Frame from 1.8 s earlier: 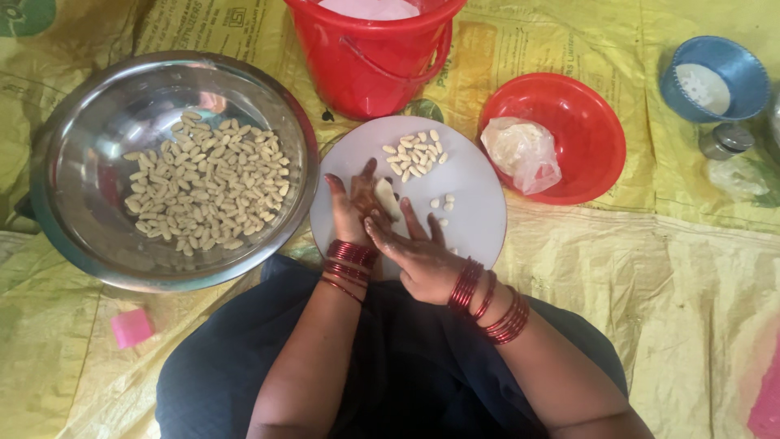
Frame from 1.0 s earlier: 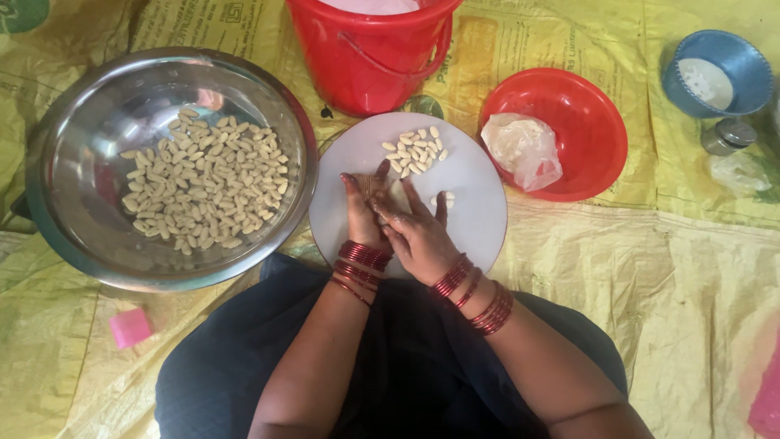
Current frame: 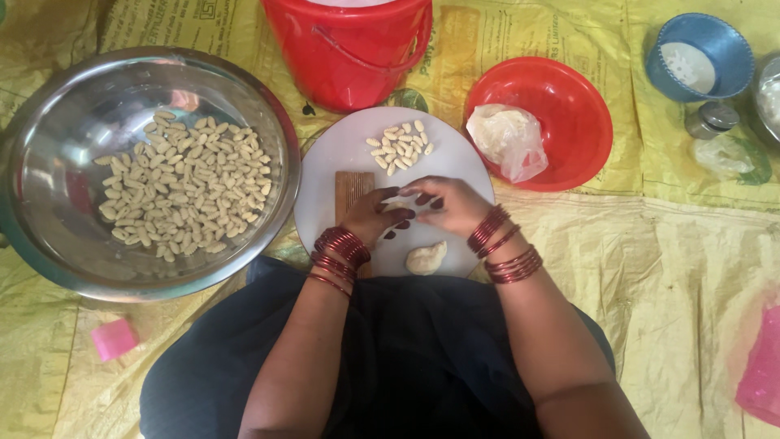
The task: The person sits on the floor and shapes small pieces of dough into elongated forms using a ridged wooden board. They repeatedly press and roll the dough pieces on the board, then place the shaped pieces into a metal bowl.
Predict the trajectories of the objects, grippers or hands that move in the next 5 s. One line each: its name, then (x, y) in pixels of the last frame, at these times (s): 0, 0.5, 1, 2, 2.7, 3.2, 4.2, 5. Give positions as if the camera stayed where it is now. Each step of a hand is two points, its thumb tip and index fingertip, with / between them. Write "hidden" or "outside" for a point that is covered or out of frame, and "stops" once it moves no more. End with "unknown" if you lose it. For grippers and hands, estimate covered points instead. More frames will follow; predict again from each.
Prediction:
rolled strip of dough: (399, 202) (401, 201) (389, 198) (363, 192) (367, 191) (370, 190) (372, 195) (358, 213)
small dough ball: hidden hidden hidden hidden (366, 215) (378, 210) (404, 198) hidden
left hand: (406, 213)/(401, 192) (407, 208)/(412, 204) (397, 213)/(394, 205) (291, 169)/(347, 149) (319, 181)/(375, 163) (302, 176)/(360, 153) (397, 197)/(394, 209) (358, 165)/(359, 198)
right hand: (418, 218)/(406, 195) (421, 198)/(415, 193) (411, 195)/(407, 188) (371, 248)/(349, 224) (399, 239)/(363, 189) (368, 245)/(347, 206) (399, 207)/(409, 152) (456, 184)/(458, 184)

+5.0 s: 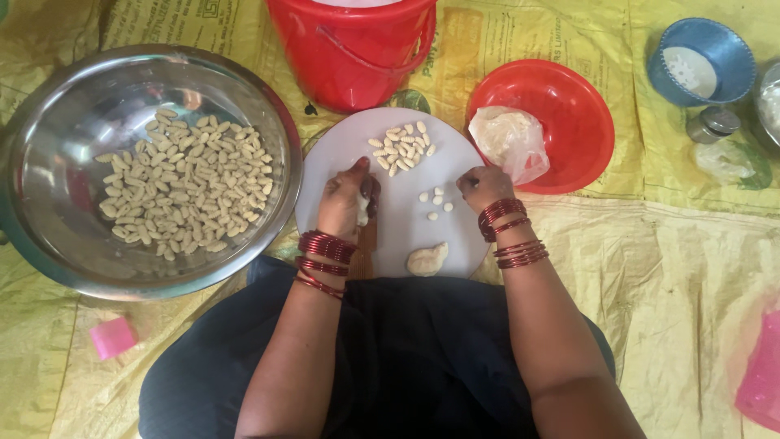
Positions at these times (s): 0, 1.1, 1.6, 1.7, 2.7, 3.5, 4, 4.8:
rolled strip of dough: (362, 210) (440, 228) (385, 229) hidden hidden hidden (378, 207) (379, 194)
left hand: (362, 161)/(363, 195) (449, 232)/(420, 189) (356, 188)/(309, 148) (389, 204)/(337, 153) (371, 168)/(399, 165) (405, 210)/(418, 188) (362, 165)/(390, 169) (312, 170)/(373, 154)
right hand: (459, 181)/(461, 182) (464, 175)/(432, 155) (416, 223)/(364, 200) (432, 211)/(369, 193) (392, 227)/(386, 207) (438, 189)/(429, 184) (417, 207)/(411, 196) (389, 245)/(353, 199)

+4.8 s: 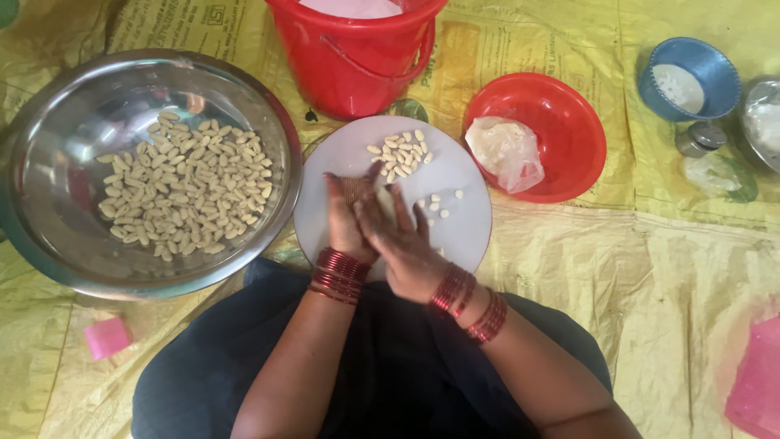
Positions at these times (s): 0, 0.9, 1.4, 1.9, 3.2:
rolled strip of dough: (385, 201) (377, 211) (373, 215) (389, 229) (405, 202)
small dough ball: hidden (368, 223) (477, 189) hidden hidden
left hand: (321, 176)/(379, 162) (316, 178)/(365, 163) (374, 182)/(382, 184) (407, 220)/(401, 199) (406, 205)/(403, 218)
right hand: (394, 251)/(360, 205) (377, 240)/(372, 191) (469, 184)/(465, 183) (440, 206)/(431, 190) (414, 223)/(399, 194)

